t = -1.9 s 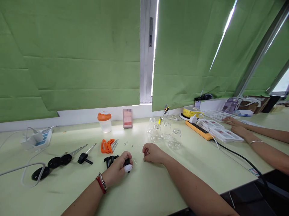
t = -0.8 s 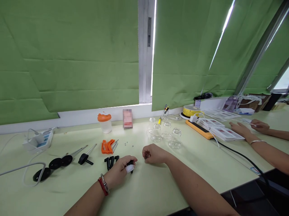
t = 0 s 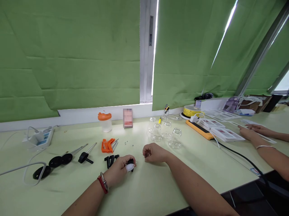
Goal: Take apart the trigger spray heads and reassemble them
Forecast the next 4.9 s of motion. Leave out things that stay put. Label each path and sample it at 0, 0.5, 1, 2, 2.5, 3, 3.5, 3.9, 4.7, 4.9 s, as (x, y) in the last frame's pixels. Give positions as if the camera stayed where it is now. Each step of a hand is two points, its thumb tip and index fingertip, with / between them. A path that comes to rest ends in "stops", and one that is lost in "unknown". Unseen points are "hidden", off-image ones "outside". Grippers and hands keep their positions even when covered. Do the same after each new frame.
right hand: (147, 162)/(144, 157) (152, 160)/(149, 155) (149, 162)/(146, 161) (146, 162)/(145, 163) (137, 159)/(136, 159) (135, 161)/(135, 160) (135, 162)/(134, 160) (135, 162)/(135, 160) (150, 158)/(147, 155) (147, 156)/(144, 155)

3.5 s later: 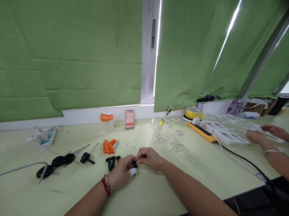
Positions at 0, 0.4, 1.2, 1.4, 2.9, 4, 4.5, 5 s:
left hand: (137, 171)/(139, 165) (137, 170)/(139, 165) (137, 170)/(137, 165) (137, 170)/(138, 165) (136, 169)/(138, 164) (136, 169)/(138, 165) (136, 169)/(138, 166) (135, 165)/(137, 164)
right hand: (137, 163)/(136, 162) (137, 163)/(137, 162) (152, 160)/(149, 157) (149, 158)/(146, 157) (138, 157)/(135, 156) (137, 161)/(134, 162) (136, 164)/(133, 164) (136, 168)/(133, 163)

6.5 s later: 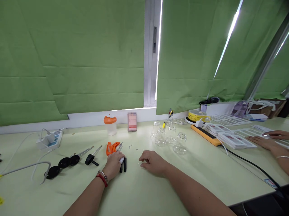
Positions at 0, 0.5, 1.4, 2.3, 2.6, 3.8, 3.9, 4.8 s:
black plastic spray nozzle: (125, 164) (125, 165) hidden (127, 158) (127, 158) (127, 158) (127, 158) hidden
black spray head body with metal tube: (90, 159) (90, 159) (90, 159) (90, 159) (92, 157) (101, 161) (99, 162) (129, 159)
orange trigger lever: (115, 146) (115, 146) (115, 146) (115, 146) (115, 146) (108, 155) (106, 156) (130, 149)
left hand: (122, 158)/(126, 160) (127, 160)/(129, 158) (132, 154)/(131, 157) (114, 148)/(114, 145) (97, 153)/(94, 150) (105, 157)/(106, 158) (104, 157)/(104, 158) (134, 151)/(134, 153)
right hand: (142, 166)/(140, 163) (143, 163)/(140, 162) (146, 154)/(144, 154) (154, 150)/(153, 151) (154, 151)/(153, 152) (154, 152)/(152, 152) (154, 151)/(152, 152) (134, 157)/(132, 150)

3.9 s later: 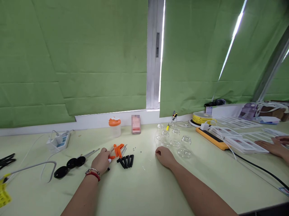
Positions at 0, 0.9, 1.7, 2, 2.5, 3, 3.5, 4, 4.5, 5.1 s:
black spray head body with metal tube: (105, 163) (134, 160) (130, 158) (129, 157) (125, 157) (127, 157) (131, 158) (133, 159) (135, 161) (119, 154)
orange trigger lever: (112, 157) (139, 150) (152, 149) (151, 150) (151, 150) (150, 151) (147, 154) (145, 155) (143, 158) (131, 150)
left hand: (109, 158)/(109, 159) (139, 153)/(139, 154) (130, 160)/(136, 154) (130, 159)/(135, 152) (131, 157)/(126, 152) (132, 157)/(129, 154) (136, 161)/(133, 152) (139, 163)/(137, 154) (141, 167)/(138, 156) (118, 146)/(123, 146)
right hand: (158, 154)/(157, 155) (139, 158)/(137, 152) (150, 150)/(147, 150) (149, 153)/(146, 152) (149, 154)/(144, 148) (148, 155)/(144, 149) (146, 158)/(143, 154) (146, 161)/(143, 155) (144, 164)/(140, 158) (143, 163)/(140, 159)

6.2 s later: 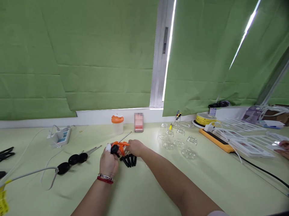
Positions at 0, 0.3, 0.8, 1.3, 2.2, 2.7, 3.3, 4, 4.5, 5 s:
black spray head body with metal tube: (115, 149) (115, 149) (116, 149) (136, 158) (144, 166) (143, 166) (143, 166) (142, 166) (141, 164) (142, 170)
orange trigger lever: (122, 144) (122, 144) (122, 144) (142, 154) (145, 164) (145, 166) (143, 162) hidden hidden hidden
small metal piston rod: (127, 148) (127, 148) (136, 139) (159, 139) (143, 153) (142, 154) hidden hidden hidden hidden
left hand: (111, 143)/(116, 143) (112, 143)/(116, 143) (114, 144)/(116, 142) (134, 150)/(139, 150) (142, 155)/(145, 158) (143, 156)/(145, 159) (142, 156)/(145, 159) (141, 156)/(144, 159) (139, 155)/(143, 155) (149, 169)/(150, 158)
right hand: (131, 150)/(130, 152) (129, 151)/(130, 152) (140, 141)/(135, 138) (160, 137)/(161, 131) (143, 155)/(138, 148) (143, 158)/(138, 153) (143, 157)/(138, 158) (144, 159)/(140, 164) (141, 170)/(137, 164) (143, 171)/(136, 169)

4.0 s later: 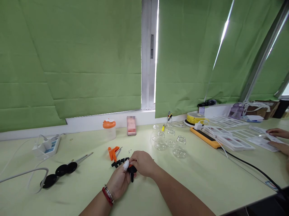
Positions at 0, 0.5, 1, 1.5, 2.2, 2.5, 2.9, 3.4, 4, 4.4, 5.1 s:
black plastic spray nozzle: (127, 164) (127, 164) (127, 164) (127, 164) (130, 164) (131, 161) (132, 161) (134, 159) (134, 161) (133, 161) (124, 159)
black spray head body with metal tube: (132, 170) (130, 168) (132, 174) (114, 159) (113, 160) (114, 159) (116, 159) (120, 159) (121, 160) (120, 159) (121, 164)
orange trigger lever: hidden hidden hidden (118, 148) (114, 148) (115, 148) (118, 148) (123, 149) (124, 150) (124, 149) (119, 152)
left hand: (130, 160)/(134, 163) (129, 159)/(132, 159) (137, 172)/(140, 161) (119, 152)/(120, 151) (114, 152)/(115, 151) (115, 152)/(115, 151) (119, 152)/(119, 152) (127, 159)/(124, 152) (128, 161)/(125, 153) (128, 160)/(125, 152) (131, 163)/(119, 146)
right hand: (134, 163)/(130, 168) (131, 174)/(127, 168) (133, 175)/(126, 174) (135, 157)/(130, 153) (129, 162)/(128, 160) (132, 163)/(132, 165) (133, 163)/(129, 161) (135, 162)/(131, 161) (135, 163)/(131, 162) (135, 163)/(128, 160) (126, 167)/(124, 161)

